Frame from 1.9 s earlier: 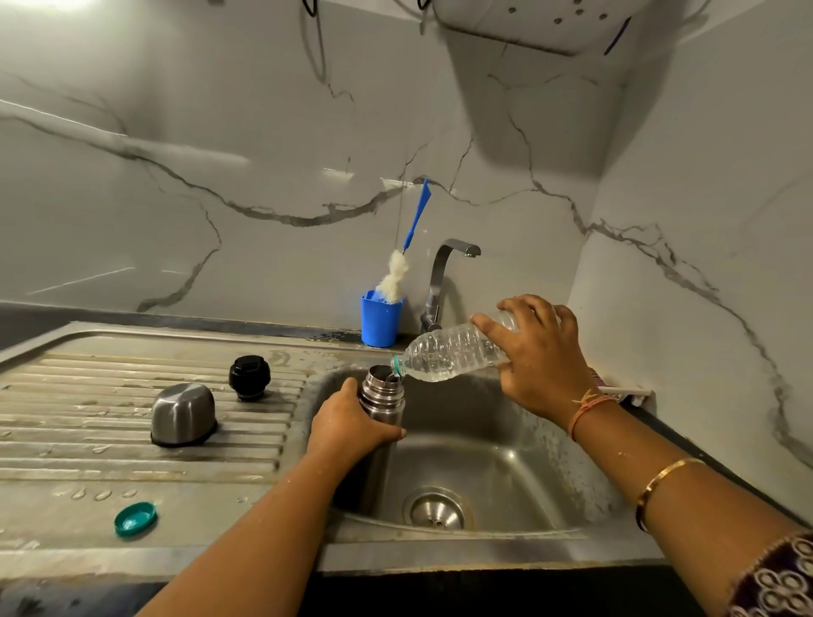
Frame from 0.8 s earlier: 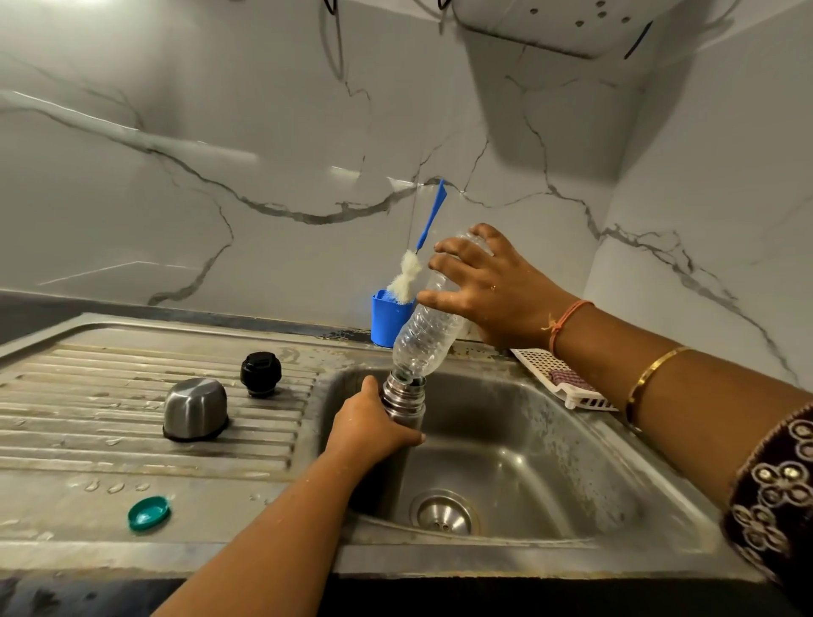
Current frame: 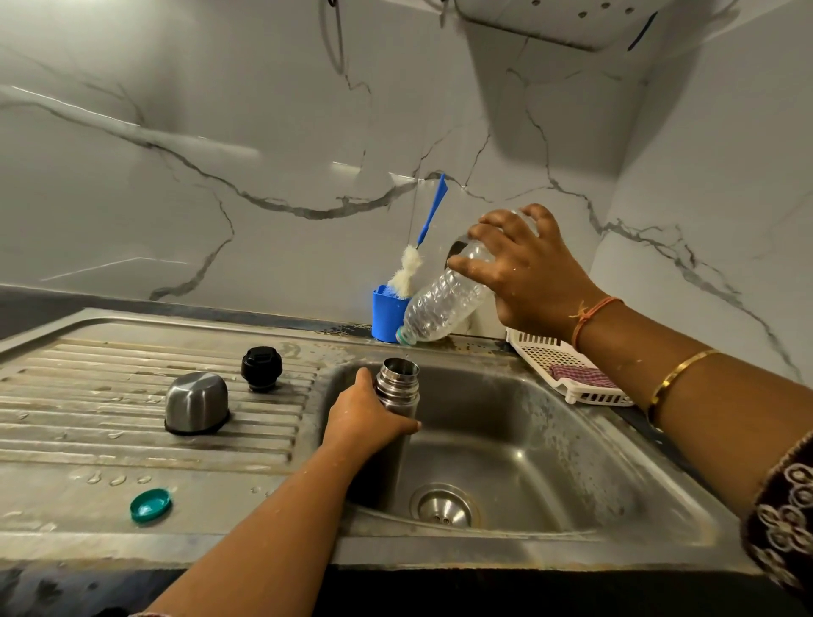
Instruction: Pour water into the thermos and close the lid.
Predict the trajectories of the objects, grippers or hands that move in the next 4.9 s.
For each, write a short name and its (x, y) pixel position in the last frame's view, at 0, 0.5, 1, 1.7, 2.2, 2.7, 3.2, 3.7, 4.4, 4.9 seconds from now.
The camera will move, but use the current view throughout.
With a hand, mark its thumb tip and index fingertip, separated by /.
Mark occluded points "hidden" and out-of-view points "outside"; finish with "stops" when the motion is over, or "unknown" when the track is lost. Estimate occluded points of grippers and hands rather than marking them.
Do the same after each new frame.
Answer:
stainless steel thermos: (390, 448) (389, 447) (386, 425) (308, 343) (145, 338) (9, 375) (3, 379) outside stops
small clear plastic bottle: (464, 280) (474, 306) (492, 371) (467, 369) (431, 355) (378, 345) (384, 365) (402, 390) (404, 417) (447, 435)
green bottle cap: (150, 505) (150, 505) (150, 505) (150, 505) (150, 505) (150, 505) (150, 505) (191, 449) (253, 364) (340, 374)
left hand: (420, 422)/(383, 382) (421, 421)/(380, 374) (422, 387)/(383, 360) (356, 269)/(296, 247) (193, 269)/(113, 243) (58, 285)/outside (11, 281)/outside (194, 469)/(212, 437) (250, 342)/(255, 344) (346, 346)/(341, 349)
right hand: (508, 294)/(466, 259) (508, 321)/(474, 276) (473, 378)/(496, 387) (446, 375)/(476, 369) (403, 366)/(436, 363) (353, 358)/(389, 348) (359, 381)/(394, 370) (380, 415)/(414, 392) (401, 473)/(430, 397) (445, 484)/(469, 376)

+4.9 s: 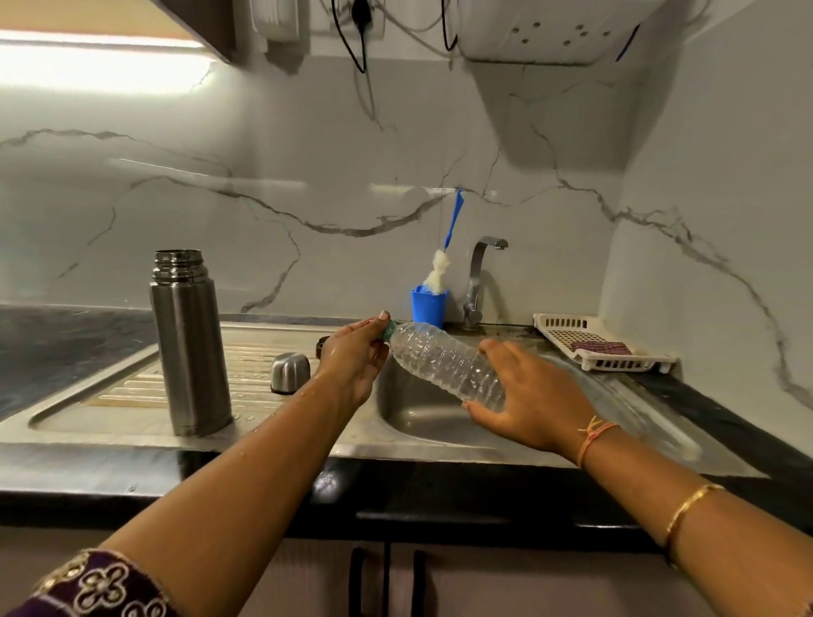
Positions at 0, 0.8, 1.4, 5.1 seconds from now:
green bottle cap: (386, 331) (387, 304) hidden hidden
left hand: (389, 317)/(386, 319) (389, 286)/(388, 293) (391, 284)/(407, 274) unknown
right hand: (458, 397)/(474, 331) (453, 386)/(463, 345) (442, 396)/(433, 362) unknown

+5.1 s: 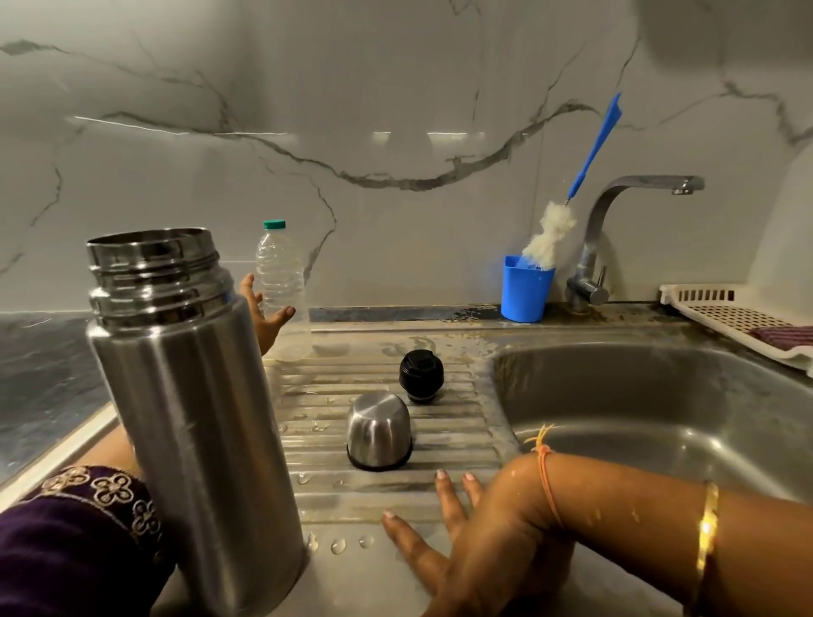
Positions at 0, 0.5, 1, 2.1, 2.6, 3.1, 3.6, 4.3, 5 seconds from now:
stainless steel thermos: (203, 433) (203, 433) (203, 433) (570, 390) (630, 372) (634, 376) (625, 388) (613, 399) (612, 412)
black thermos stopper: (420, 374) (420, 374) (420, 374) (420, 374) (420, 374) (419, 359) (604, 239) (577, 255) (594, 270)

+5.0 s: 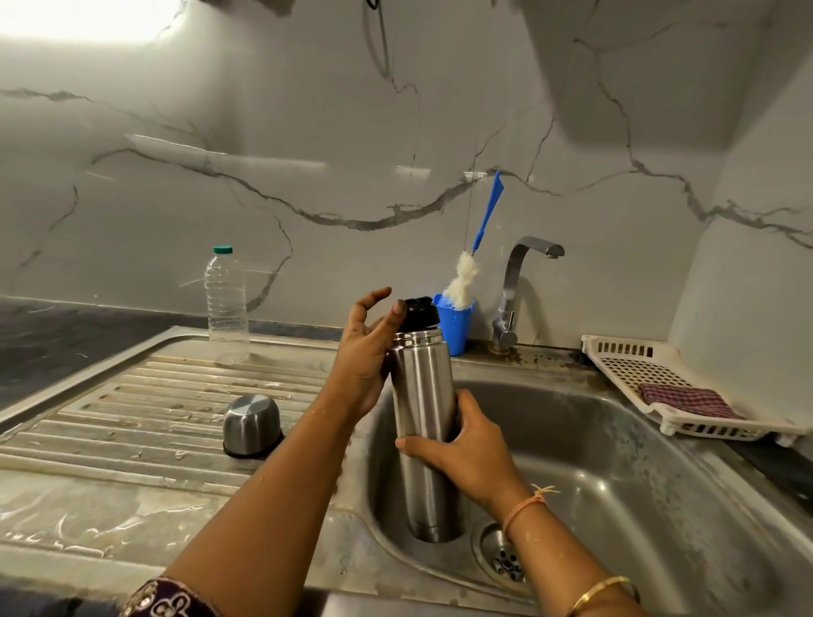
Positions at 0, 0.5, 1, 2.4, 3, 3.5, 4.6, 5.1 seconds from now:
stainless steel thermos: (427, 433) (423, 435) (429, 427) (457, 408) (459, 411) (463, 399) (464, 413) (481, 417)
black thermos stopper: (414, 314) (399, 311) (409, 315) (455, 288) (444, 295) (452, 276) (444, 284) (452, 308)
left hand: (400, 308)/(396, 293) (428, 315)/(402, 291) (438, 305)/(407, 281) (501, 282)/(451, 262) (494, 280)/(446, 266) (507, 272)/(453, 256) (489, 275)/(456, 262) (427, 318)/(419, 329)
right hand: (396, 445)/(431, 408) (398, 457)/(419, 403) (395, 449)/(431, 395) (418, 415)/(467, 357) (422, 419)/(465, 356) (430, 399)/(481, 337) (422, 412)/(477, 346) (445, 413)/(501, 354)

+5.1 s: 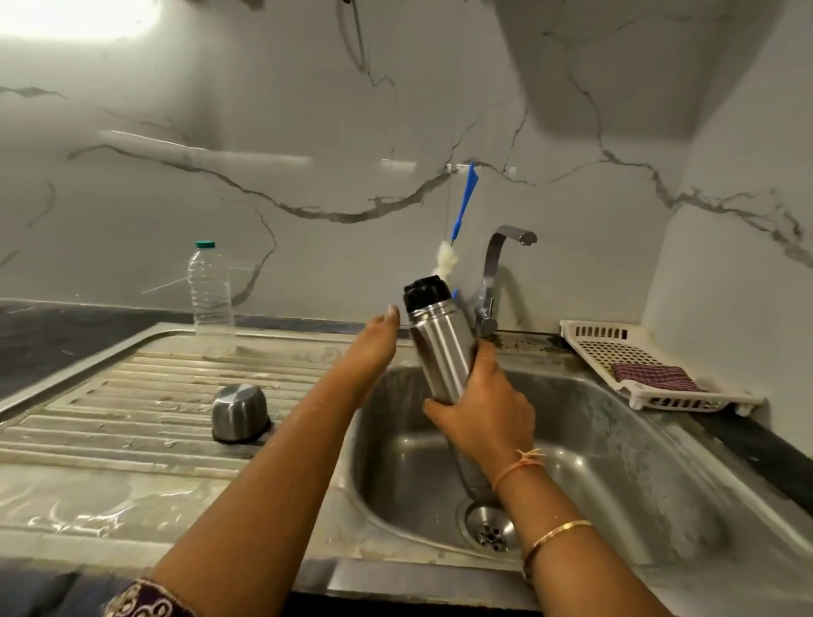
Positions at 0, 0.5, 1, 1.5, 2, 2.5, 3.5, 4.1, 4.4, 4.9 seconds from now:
stainless steel thermos: (457, 397) (435, 426) (431, 410) (429, 400) (432, 396) (431, 397) (436, 403) (439, 400) (442, 399) (486, 367)
black thermos stopper: (427, 294) (393, 321) (385, 318) hidden hidden hidden hidden hidden hidden hidden
steel thermos cup lid: (239, 413) (230, 414) (368, 294) (412, 291) (416, 283) (421, 281) (412, 300) (397, 298) (399, 297) (517, 265)
left hand: (404, 305)/(398, 316) (277, 403)/(243, 380) (368, 270)/(367, 288) (412, 265)/(405, 277) (424, 278)/(408, 268) (398, 258)/(383, 272) (426, 295)/(386, 277) (436, 297)/(394, 282) (439, 299)/(400, 276) (471, 398)/(477, 400)
right hand: (423, 394)/(475, 337) (402, 424)/(444, 367) (401, 413)/(441, 347) (391, 400)/(441, 343) (391, 399)/(441, 337) (389, 398)/(440, 339) (397, 409)/(444, 343) (396, 421)/(433, 337) (398, 419)/(437, 335) (489, 356)/(463, 342)

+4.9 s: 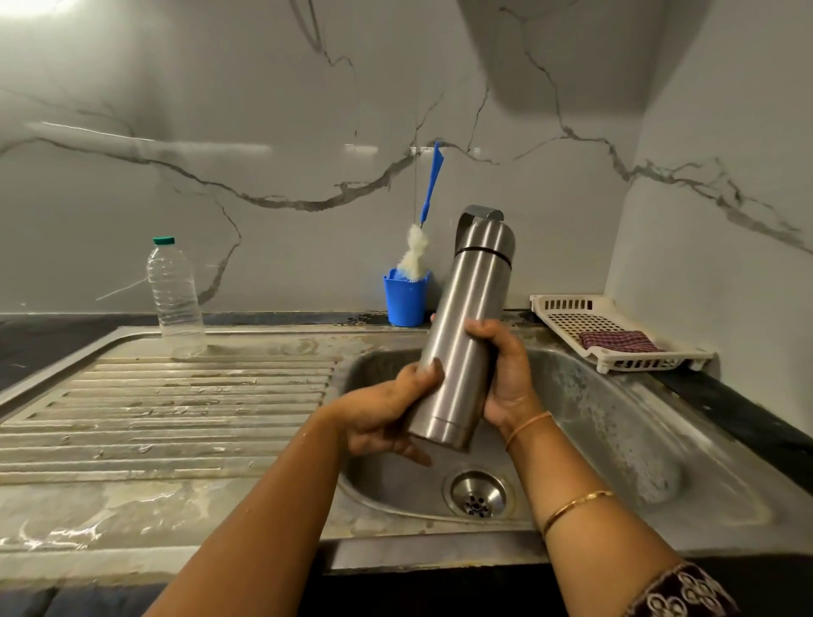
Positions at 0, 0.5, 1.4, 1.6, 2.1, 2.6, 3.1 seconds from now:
stainless steel thermos: (462, 343) (455, 320) (489, 320) (455, 322) (461, 334) (385, 326) (300, 291)
steel thermos cup lid: (486, 240) (490, 246) (490, 217) (463, 236) (496, 245) (406, 221) (301, 217)
left hand: (450, 373)/(456, 376) (468, 401)/(406, 325) (507, 431)/(502, 399) (495, 411)/(455, 382) (464, 426)/(425, 375) (263, 365)/(262, 361) (262, 383)/(263, 374)
right hand: (465, 332)/(439, 321) (440, 325)/(459, 316) (502, 296)/(462, 303) (451, 318)/(462, 299) (452, 326)/(469, 311) (360, 324)/(402, 289) (273, 294)/(316, 269)

